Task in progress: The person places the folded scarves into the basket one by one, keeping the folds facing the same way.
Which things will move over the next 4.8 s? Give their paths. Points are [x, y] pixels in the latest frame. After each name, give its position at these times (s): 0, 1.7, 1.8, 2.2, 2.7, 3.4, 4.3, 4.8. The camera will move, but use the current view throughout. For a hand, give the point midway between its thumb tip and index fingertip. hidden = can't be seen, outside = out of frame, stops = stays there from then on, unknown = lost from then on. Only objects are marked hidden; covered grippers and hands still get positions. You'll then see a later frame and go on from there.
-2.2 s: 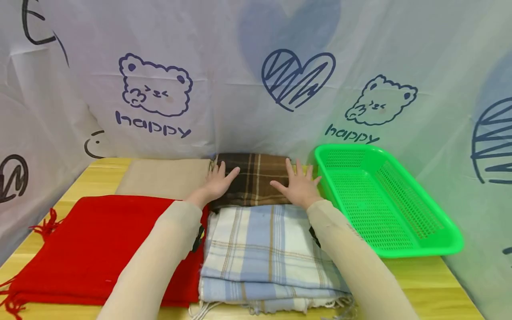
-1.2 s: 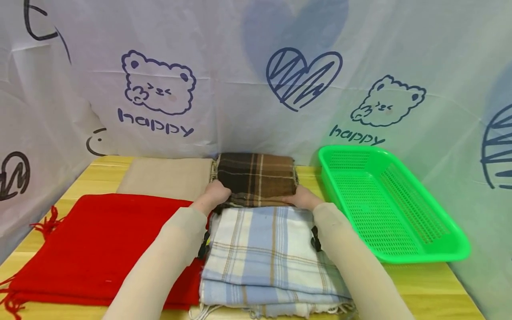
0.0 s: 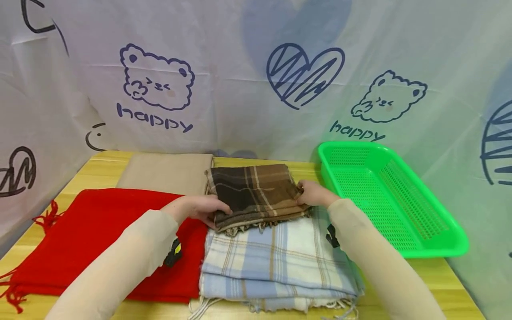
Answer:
brown plaid scarf: [256, 195] [259, 205] [259, 205] [259, 206] [260, 214] [260, 214] [261, 212] [267, 200]
right hand: [292, 190] [288, 201] [288, 201] [292, 198] [295, 196] [283, 188] [286, 201] [293, 188]

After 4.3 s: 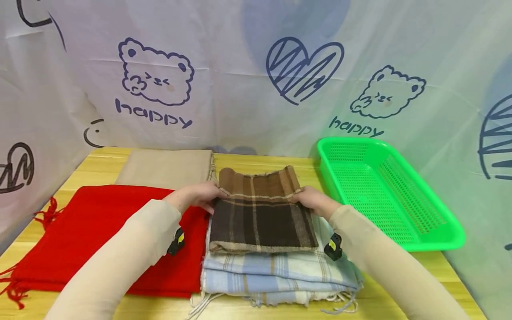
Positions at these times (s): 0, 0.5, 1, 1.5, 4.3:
brown plaid scarf: [261, 208] [267, 196] [280, 186] [307, 166] [389, 194]
left hand: [229, 196] [233, 183] [243, 172] [265, 153] [350, 184]
right hand: [286, 197] [293, 184] [303, 172] [331, 148] [400, 174]

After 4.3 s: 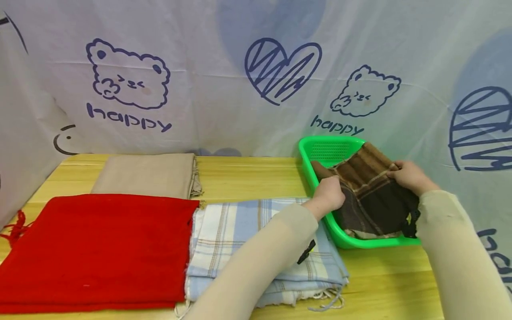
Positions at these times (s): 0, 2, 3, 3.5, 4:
brown plaid scarf: [370, 194] [359, 203] stops
blue and white plaid scarf: [256, 240] [256, 240] [256, 240] [240, 255] [236, 252]
left hand: [333, 184] [280, 177] [226, 206] [218, 211] unknown

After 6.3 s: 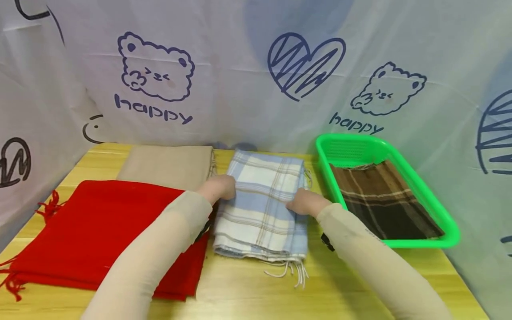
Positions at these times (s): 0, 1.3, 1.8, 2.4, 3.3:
blue and white plaid scarf: [262, 203] [263, 202] [260, 202] [263, 192] [312, 166]
left hand: [231, 188] [228, 183] [225, 183] [231, 172] [267, 145]
right hand: [289, 194] [290, 188] [284, 188] [288, 172] [333, 142]

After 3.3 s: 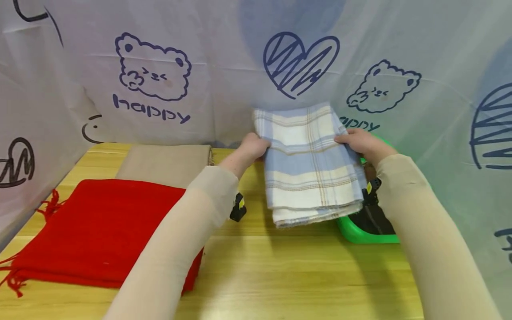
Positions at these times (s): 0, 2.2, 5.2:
blue and white plaid scarf: [308, 164] [371, 187] [359, 190]
right hand: [329, 140] [380, 155] [359, 178]

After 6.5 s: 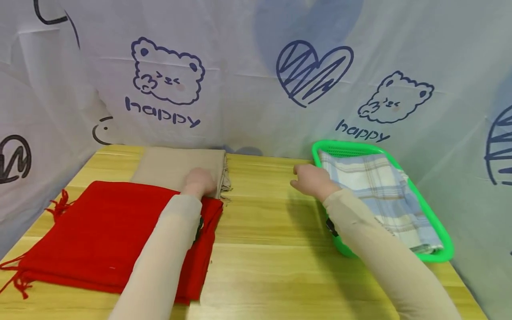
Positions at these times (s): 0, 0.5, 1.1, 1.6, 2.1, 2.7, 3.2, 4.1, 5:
beige scarf: [180, 170] [212, 172] [237, 178] [238, 178] [261, 181] [266, 184] [264, 191] [264, 193] [261, 197]
left hand: [210, 183] [238, 184] [223, 172] [219, 175] [243, 191] [251, 195] [256, 205] [242, 189] [234, 187]
right hand: [289, 176] [291, 179] [277, 179] [262, 191] [288, 187] [275, 193] [276, 189] [283, 186] [280, 189]

